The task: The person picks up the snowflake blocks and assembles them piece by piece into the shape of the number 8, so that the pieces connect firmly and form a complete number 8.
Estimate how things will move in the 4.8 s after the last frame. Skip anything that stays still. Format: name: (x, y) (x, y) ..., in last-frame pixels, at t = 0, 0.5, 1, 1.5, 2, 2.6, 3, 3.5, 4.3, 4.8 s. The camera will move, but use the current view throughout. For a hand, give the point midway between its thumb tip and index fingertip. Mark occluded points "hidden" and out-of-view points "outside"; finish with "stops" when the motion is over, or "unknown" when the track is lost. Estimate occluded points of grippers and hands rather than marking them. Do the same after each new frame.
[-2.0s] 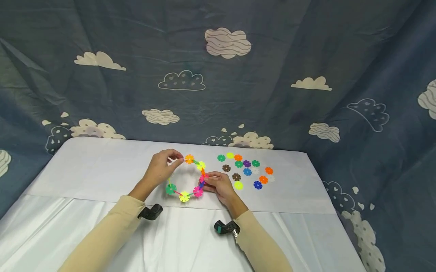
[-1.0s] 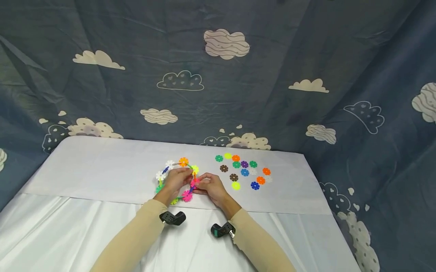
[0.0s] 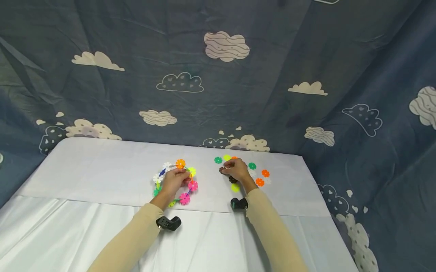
brown snowflake block: (222, 170) (222, 169) (205, 163) (194, 165) stops
right hand: (229, 167) (229, 169) (212, 159) (200, 160) (198, 162) (198, 165) (198, 166) (202, 174) stops

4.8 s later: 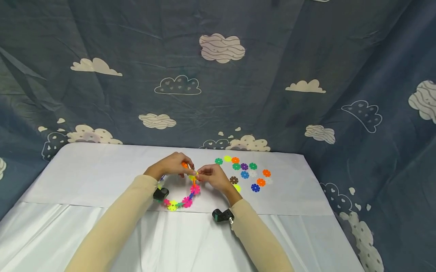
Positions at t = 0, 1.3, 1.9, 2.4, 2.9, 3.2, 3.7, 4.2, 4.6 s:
brown snowflake block: (234, 180) (234, 180) (233, 179) (227, 174) (205, 161) (201, 162) (198, 163) (197, 163) (195, 164)
right hand: (203, 175) (239, 179) (239, 179) (232, 169) (214, 158) (210, 158) (207, 159) stops

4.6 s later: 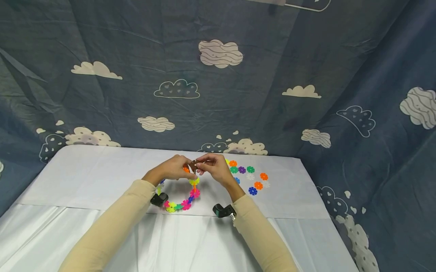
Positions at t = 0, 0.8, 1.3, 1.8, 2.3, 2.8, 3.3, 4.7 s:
light blue snowflake block: (237, 181) (237, 181) (237, 181) (237, 181) (237, 181) (237, 181) (236, 179) (196, 152)
left hand: (203, 175) (203, 178) (204, 177) (201, 168) (200, 168) (197, 166) (199, 166) (199, 160)
right hand: (203, 163) (202, 166) (202, 166) (203, 165) (203, 165) (231, 168) (239, 179) (205, 149)

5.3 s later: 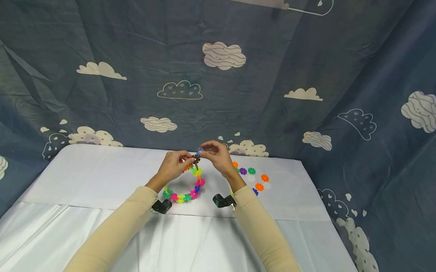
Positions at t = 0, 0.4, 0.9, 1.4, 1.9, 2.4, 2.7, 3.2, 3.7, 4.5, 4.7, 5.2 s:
ring of multicolored snowflake blocks: (184, 184) (184, 185) (184, 187) (187, 188) (192, 187) (198, 186) stops
brown snowflake block: (196, 159) (196, 160) (195, 162) (193, 161) (195, 161) (192, 164) (189, 164) (184, 164) (182, 164) (185, 163) stops
light blue snowflake block: (200, 152) (199, 153) (198, 155) (196, 154) (197, 155) (189, 155) (186, 155) (178, 156) (178, 157) (179, 157) (180, 156) (182, 155)
neon yellow snowflake block: (235, 192) (235, 192) (235, 192) (235, 192) (235, 192) (235, 192) (235, 192) (235, 192) (235, 192) (222, 167) (202, 153) (177, 148)
left hand: (201, 160) (201, 160) (200, 161) (199, 161) (198, 160) (197, 154) (195, 155) (188, 156) (186, 156) (188, 156) stops
right hand: (206, 150) (206, 153) (204, 154) (204, 158) (204, 161) (200, 161) (197, 161) (222, 162) (239, 191) (226, 167) (209, 151) (185, 145)

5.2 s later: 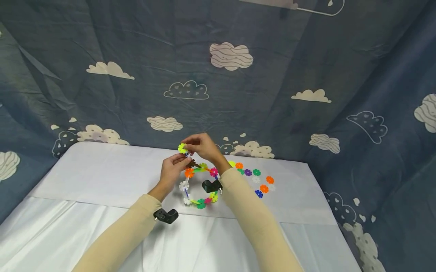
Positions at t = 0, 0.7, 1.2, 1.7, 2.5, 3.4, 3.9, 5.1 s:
brown snowflake block: (198, 165) (198, 166) (198, 167) (197, 168) (196, 169) (186, 171) stops
brown snowflake block: (191, 163) (192, 163) (192, 164) (190, 165) (189, 166) (179, 170) stops
light blue snowflake block: (187, 155) (188, 156) (188, 158) (188, 157) (185, 159) (175, 165) stops
neon yellow snowflake block: (183, 148) (183, 150) (184, 152) (184, 151) (180, 153) (170, 160) stops
green snowflake block: (241, 172) (241, 172) (241, 172) (241, 172) (241, 172) (241, 171) (240, 171) (185, 153)
left hand: (196, 155) (196, 155) (196, 156) (198, 157) (189, 154) (176, 159) stops
right hand: (190, 145) (190, 146) (191, 149) (193, 149) (189, 151) (227, 163) (245, 171) (192, 148)

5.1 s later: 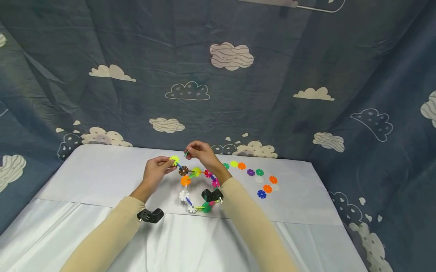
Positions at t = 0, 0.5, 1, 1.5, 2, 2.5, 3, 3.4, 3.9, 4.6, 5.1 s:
light blue snowflake block: (179, 166) (180, 166) (179, 166) (180, 167) (179, 168) (180, 168) (179, 171) (177, 172) stops
neon yellow snowflake block: (174, 160) (175, 160) (175, 161) (176, 161) (175, 162) (175, 163) (174, 167) (172, 167) (171, 170) stops
green snowflake block: (187, 153) (178, 152) (175, 153) (176, 156) (175, 156) (175, 158) (173, 158) (171, 158) (169, 160) stops
right hand: (194, 149) (185, 146) (180, 147) (181, 149) (182, 151) (181, 153) (180, 154) (205, 155) (258, 179) (266, 193) (260, 187)

